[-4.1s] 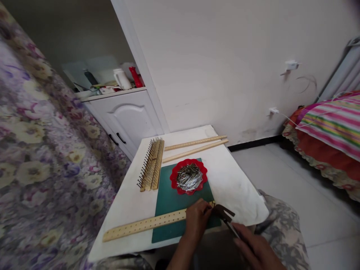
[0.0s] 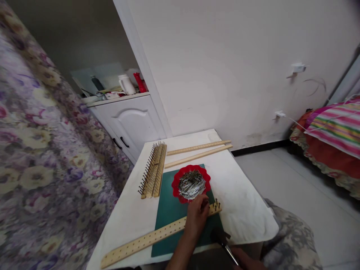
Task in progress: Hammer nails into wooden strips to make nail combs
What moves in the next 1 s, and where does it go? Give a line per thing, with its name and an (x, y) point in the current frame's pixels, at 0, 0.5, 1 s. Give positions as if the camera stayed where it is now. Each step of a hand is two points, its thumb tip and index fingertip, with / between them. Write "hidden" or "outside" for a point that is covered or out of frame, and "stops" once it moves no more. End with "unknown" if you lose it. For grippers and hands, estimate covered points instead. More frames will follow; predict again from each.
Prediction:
claw hammer: hidden (224, 214) (217, 208)
steel nail: (206, 201) (209, 210) (210, 208)
left hand: (207, 206)/(210, 203) (208, 208)/(211, 208) (208, 208)/(210, 212)

